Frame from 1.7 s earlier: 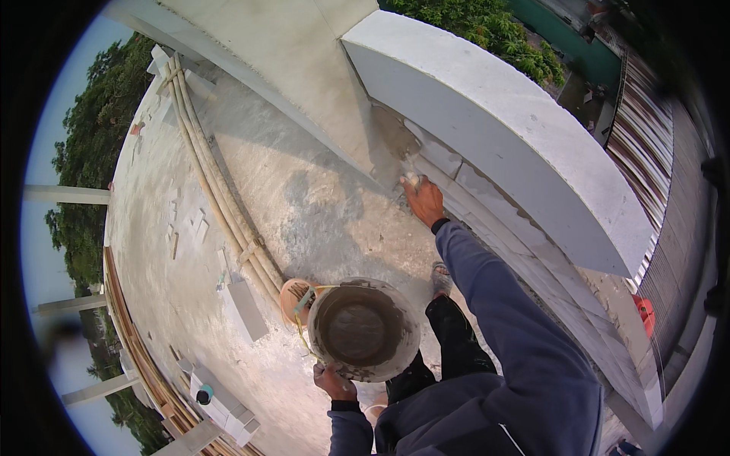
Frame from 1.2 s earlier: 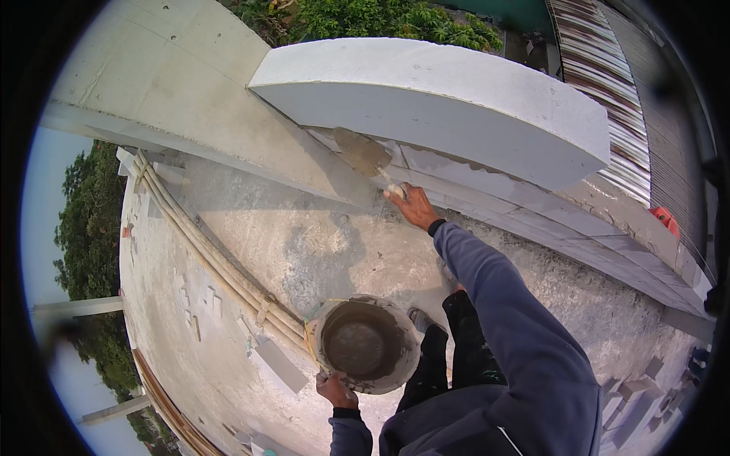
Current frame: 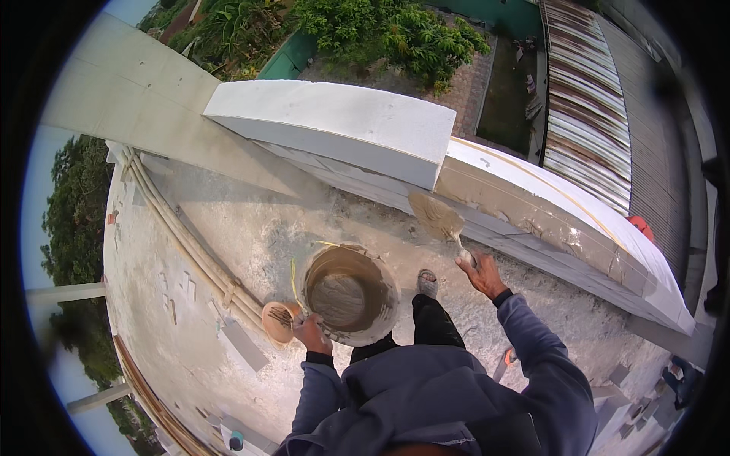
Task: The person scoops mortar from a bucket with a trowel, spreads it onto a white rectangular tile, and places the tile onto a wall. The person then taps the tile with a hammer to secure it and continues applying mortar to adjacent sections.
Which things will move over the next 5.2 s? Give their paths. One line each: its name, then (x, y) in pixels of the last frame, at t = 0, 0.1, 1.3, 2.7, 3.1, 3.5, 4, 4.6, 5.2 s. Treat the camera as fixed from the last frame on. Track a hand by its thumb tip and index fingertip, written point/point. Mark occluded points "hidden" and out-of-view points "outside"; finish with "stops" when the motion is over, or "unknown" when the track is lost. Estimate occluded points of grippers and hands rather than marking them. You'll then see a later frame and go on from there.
mortar bucket with yellow handle: (348, 293) (345, 294) (274, 267) (216, 271) (269, 314) (268, 320) (274, 300) stops
pointed trowel with wooden handle: (445, 225) (447, 229) (326, 51) (297, 45) (357, 102) (323, 131) (296, 117) (373, 137) (383, 142)
left hand: (319, 319)/(314, 318) (314, 317)/(308, 318) (254, 300)/(252, 300) (205, 313)/(205, 308) (258, 348)/(249, 344) (248, 349)/(250, 345) (263, 334)/(262, 328) (257, 328)/(256, 326) (257, 327)/(259, 322)
right hand: (450, 254)/(460, 248) (458, 269)/(469, 263) (377, 51)/(375, 39) (369, 77)/(339, 44) (382, 111)/(389, 107) (344, 133)/(352, 132) (326, 125)/(325, 117) (407, 148)/(405, 138) (405, 141)/(411, 141)

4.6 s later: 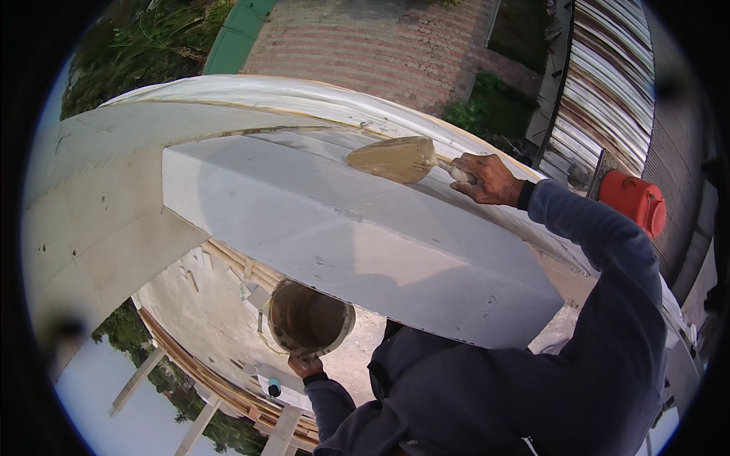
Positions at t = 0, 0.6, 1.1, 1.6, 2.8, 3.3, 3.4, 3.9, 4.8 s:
mortar bucket with yellow handle: (308, 317) (310, 317) (311, 318) (304, 318) (317, 360) (323, 422) (325, 429) (322, 448) (320, 453)
pointed trowel with wooden handle: (411, 162) (421, 157) (410, 165) (529, 219) (249, 341) (311, 411) (319, 412) (323, 434) (319, 444)
left hand: (301, 349)/(300, 345) (301, 346)/(302, 342) (307, 348)/(306, 343) (295, 341)/(298, 336) (329, 372)/(328, 375) (336, 430)/(333, 429) (338, 437)/(341, 437) (343, 453)/(343, 454) outside
right hand: (457, 187)/(453, 164) (452, 165)/(455, 152) (460, 187)/(456, 166) (574, 253)/(572, 229) (298, 371)/(272, 355) (315, 403)/(310, 403) (318, 405)/(315, 403) (316, 426)/(315, 424) (321, 441)/(321, 439)

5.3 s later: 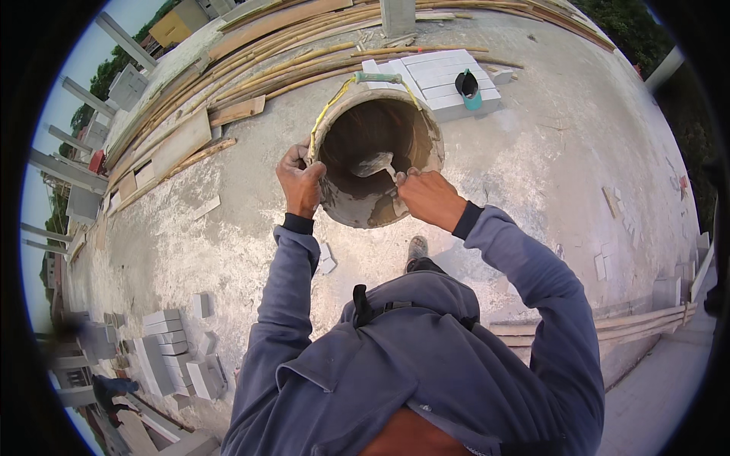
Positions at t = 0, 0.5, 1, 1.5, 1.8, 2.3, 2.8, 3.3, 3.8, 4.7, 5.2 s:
mortar bucket with yellow handle: (374, 155) (329, 56) (279, 24) (265, 20) (271, 14) outside outside outside outside outside outside
pointed trowel with wooden handle: (380, 165) (332, 49) (299, 37) (281, 9) (267, 7) outside outside outside (358, 22) (383, 16) outside
left hand: (318, 169)/(314, 165) (284, 73)/(276, 76) (250, 38)/(248, 31) (247, 29)/(243, 31) (254, 20)/(251, 18) (273, 4)/outside outside outside outside outside outside
right hand: (408, 195)/(406, 181) (362, 77)/(355, 63) (319, 42)/(317, 34) (298, 25)/(296, 16) (296, 3)/outside outside (331, 0)/(335, 2) outside (355, 22)/(359, 29) (370, 23)/(374, 23) outside

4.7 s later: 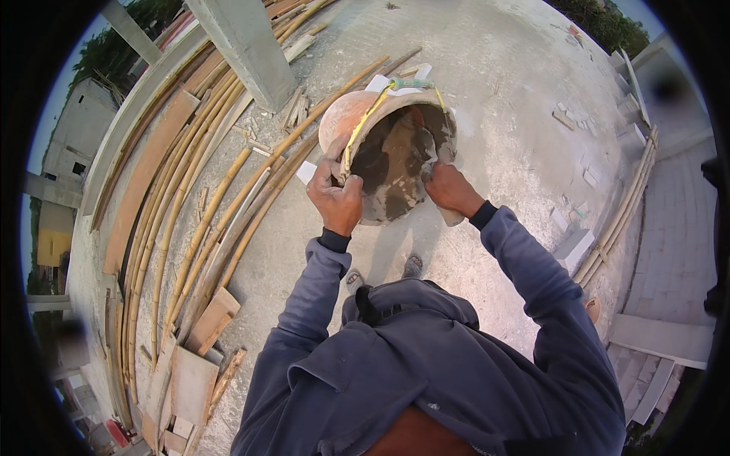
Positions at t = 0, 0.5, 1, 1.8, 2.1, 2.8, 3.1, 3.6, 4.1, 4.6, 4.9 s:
mortar bucket with yellow handle: (390, 154) (370, 103) (365, 87) (361, 110) (341, 102) (331, 71) (320, 65) (306, 63) (280, 62) (268, 59) (275, 51)
pointed trowel with wooden handle: (431, 160) (384, 90) (342, 106) (323, 72) (344, 114) (352, 95) (358, 92) (364, 54) (338, 61) (328, 73) (322, 80)
left hand: (354, 175)/(342, 176) (298, 125)/(293, 118) (275, 99)/(276, 83) (273, 103)/(272, 90) (267, 97)/(264, 87) (268, 85)/(262, 78) (269, 83)/(262, 79) (267, 86)/(259, 83) (261, 93)/(252, 84) (258, 94)/(251, 84) (256, 90)/(249, 80)
right hand: (425, 187)/(425, 181) (404, 149)/(409, 124) (376, 147)/(378, 141) (357, 136)/(359, 135) (382, 156)/(378, 137) (388, 128)/(383, 106) (391, 124)/(388, 105) (384, 111)/(388, 102) (349, 120)/(355, 117) (338, 114)/(344, 115) (332, 116)/(339, 117)

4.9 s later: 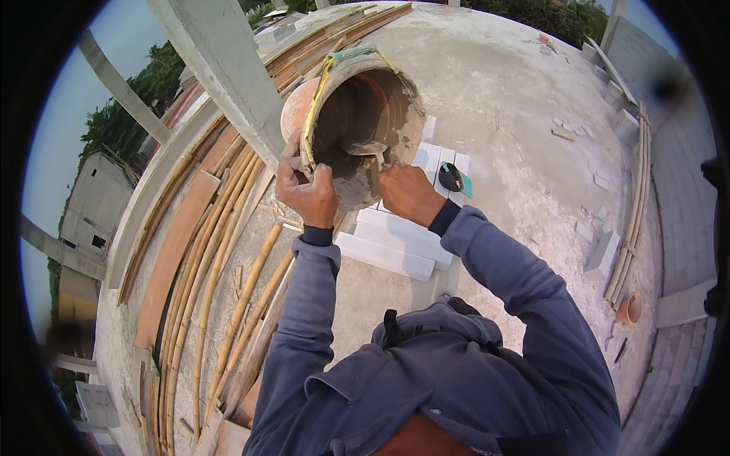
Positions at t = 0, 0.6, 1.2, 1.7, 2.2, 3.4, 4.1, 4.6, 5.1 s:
mortar bucket with yellow handle: (356, 128) (444, 80) (405, 68) (383, 119) (399, 190) (409, 195) stops
pointed trowel with wooden handle: (371, 152) (433, 136) (371, 128) (371, 147) (434, 188) (454, 213) (465, 207) (502, 200) (510, 198)
white rectangular block: (386, 258) (386, 258) (386, 258) (386, 258) (386, 258) (379, 271) (382, 254) (438, 223) (465, 198)
left hand: (318, 165)/(310, 155) (423, 96)/(420, 91) (378, 77)/(373, 71) (346, 124)/(344, 118) (379, 198)/(378, 195) (414, 283)/(422, 271) (379, 257)/(390, 237) (420, 231)/(414, 197) (455, 214)/(441, 183)
right hand: (386, 185)/(391, 184) (441, 135)/(435, 138) (390, 128)/(383, 141) (387, 149)/(380, 162) (450, 195)/(442, 204) (470, 217)/(458, 224) (481, 217)/(468, 223) (519, 217)/(502, 218) (528, 212)/(513, 218)

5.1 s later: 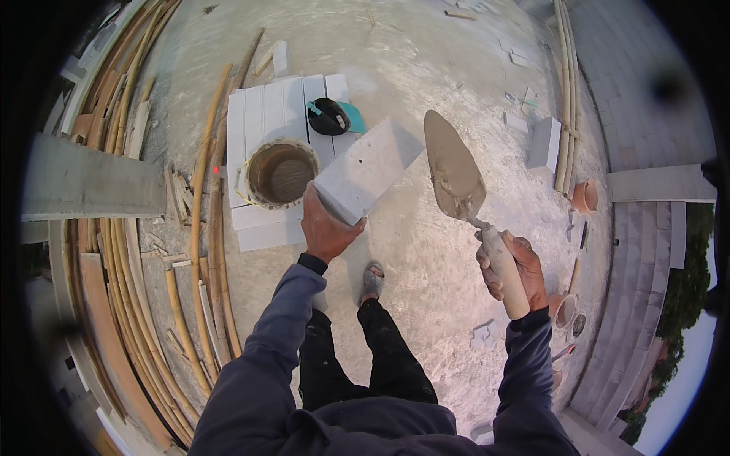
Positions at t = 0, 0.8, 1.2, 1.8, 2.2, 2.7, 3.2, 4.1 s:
pointed trowel with wooden handle: (465, 196) (374, 151) (381, 200) (366, 129) (397, 172) (427, 238) (374, 249) (436, 165)
white rectangular block: (365, 173) (343, 157) (330, 147) (323, 172) (331, 170) (345, 182) (350, 190) (343, 201)
left hand: (360, 219)/(315, 178) (358, 197)/(308, 160) (342, 192)/(290, 159) (333, 215)/(283, 178) (339, 214)/(290, 179) (348, 228)/(303, 195) (358, 231)/(315, 196) (337, 247)/(298, 203)
right hand: (510, 228)/(479, 237) (383, 208)/(391, 185) (394, 248)/(398, 228) (392, 149)/(385, 175) (423, 198)/(422, 220) (453, 254)/(446, 277) (398, 264)/(413, 289) (467, 161)/(483, 163)

